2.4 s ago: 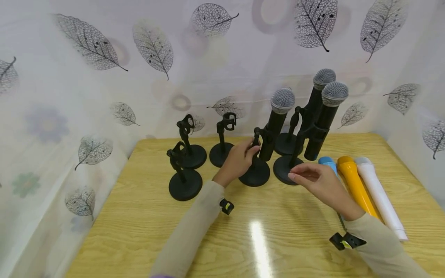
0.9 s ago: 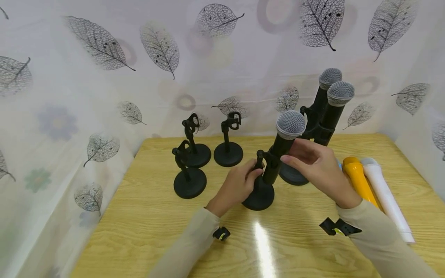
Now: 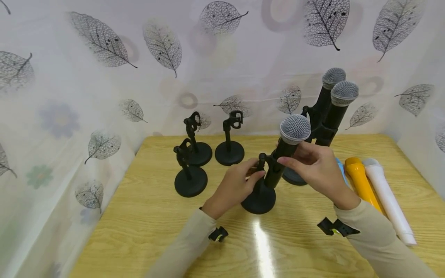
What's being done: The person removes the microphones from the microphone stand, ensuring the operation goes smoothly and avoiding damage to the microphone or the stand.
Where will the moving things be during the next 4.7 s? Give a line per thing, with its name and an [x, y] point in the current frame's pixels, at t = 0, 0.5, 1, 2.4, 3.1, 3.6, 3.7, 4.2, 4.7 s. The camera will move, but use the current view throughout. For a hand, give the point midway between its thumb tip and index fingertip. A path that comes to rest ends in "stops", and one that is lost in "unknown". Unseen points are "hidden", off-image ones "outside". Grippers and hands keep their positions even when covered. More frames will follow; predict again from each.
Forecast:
black microphone with silver mesh head: [284, 151] [284, 151] [284, 151] [289, 147] [290, 144] [294, 141] [295, 140] [302, 135] [306, 132]
left hand: [266, 168] [271, 158] [270, 161] stops
right hand: [282, 157] [281, 156] [281, 156] [287, 151] [288, 148] [291, 144] [292, 143] [299, 140] [303, 134]

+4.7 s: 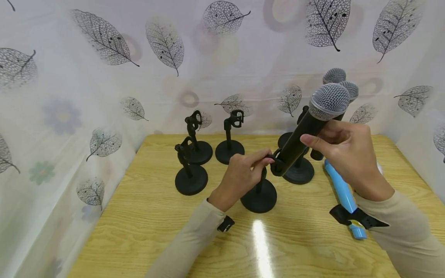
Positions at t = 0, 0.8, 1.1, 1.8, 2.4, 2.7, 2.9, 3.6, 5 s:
black microphone with silver mesh head: [307, 130] [313, 125] [318, 122] [326, 116] [335, 110] [337, 109] [363, 94] [381, 107] [348, 179]
left hand: [273, 160] [273, 161] [273, 160] [273, 160] [273, 160] [273, 160] [272, 161] [271, 160] [263, 179]
right hand: [304, 133] [310, 127] [313, 123] [321, 118] [329, 113] [333, 111] [353, 99] [374, 108] [347, 169]

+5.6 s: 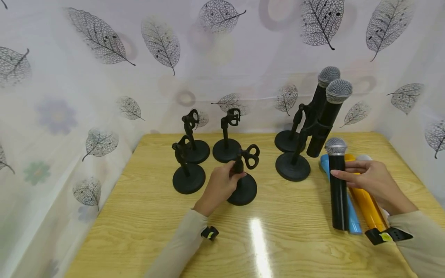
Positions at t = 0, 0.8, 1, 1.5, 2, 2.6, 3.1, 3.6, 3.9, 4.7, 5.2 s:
black microphone with silver mesh head: [338, 184] [332, 186] stops
black round-base microphone stand: [240, 175] [227, 169] [224, 168] [221, 166] stops
left hand: [244, 173] [229, 169] [226, 166] [224, 163] [223, 161] [222, 166] [243, 174] [271, 163] [285, 156] [303, 144] [303, 148]
right hand: [340, 168] [329, 171] [327, 170] [329, 175] [327, 175] [327, 171] [330, 165] [324, 158] [322, 152] [322, 146] [321, 143]

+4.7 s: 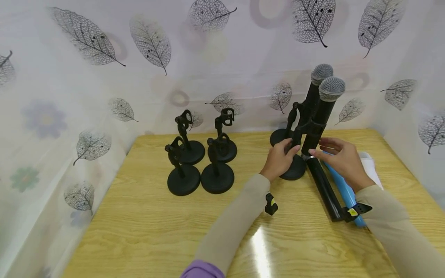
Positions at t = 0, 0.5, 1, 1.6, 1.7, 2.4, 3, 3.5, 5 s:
black microphone with silver mesh head: [321, 117] [320, 117] [316, 122] [310, 129] [309, 131] [301, 138] [295, 143] [284, 150] [275, 156]
black round-base microphone stand: [293, 152] [292, 152] [289, 156] [283, 162] [282, 165] [275, 173] [269, 178] [261, 186] [253, 192]
left hand: [298, 143] [297, 147] [293, 154] [287, 161] [286, 163] [278, 172] [272, 178] [264, 185] [262, 172]
right hand: [316, 144] [315, 142] [315, 139] [311, 131] [309, 131] [298, 138] [290, 143] [280, 152] [271, 157]

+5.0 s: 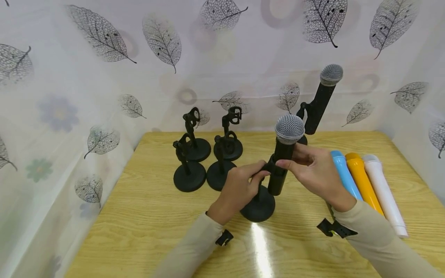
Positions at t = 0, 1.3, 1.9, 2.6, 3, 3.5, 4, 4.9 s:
black microphone with silver mesh head: [283, 155] [283, 155] [283, 154] [284, 151] [285, 148] [286, 143] [288, 140] [290, 134]
right hand: [279, 156] [280, 154] [279, 153] [280, 149] [281, 146] [281, 142] [282, 138] [284, 132]

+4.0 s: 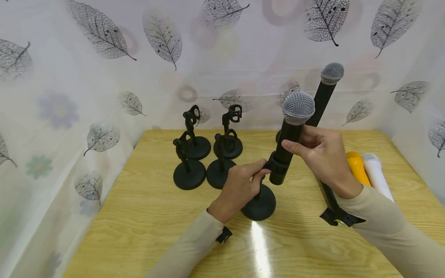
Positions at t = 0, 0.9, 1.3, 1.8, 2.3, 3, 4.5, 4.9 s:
black microphone with silver mesh head: [289, 138] [291, 132] [291, 129] [292, 127] [294, 124] [301, 119] [328, 95] [370, 80]
right hand: [283, 137] [285, 130] [286, 128] [288, 125] [289, 122] [296, 115] [326, 91] [363, 76]

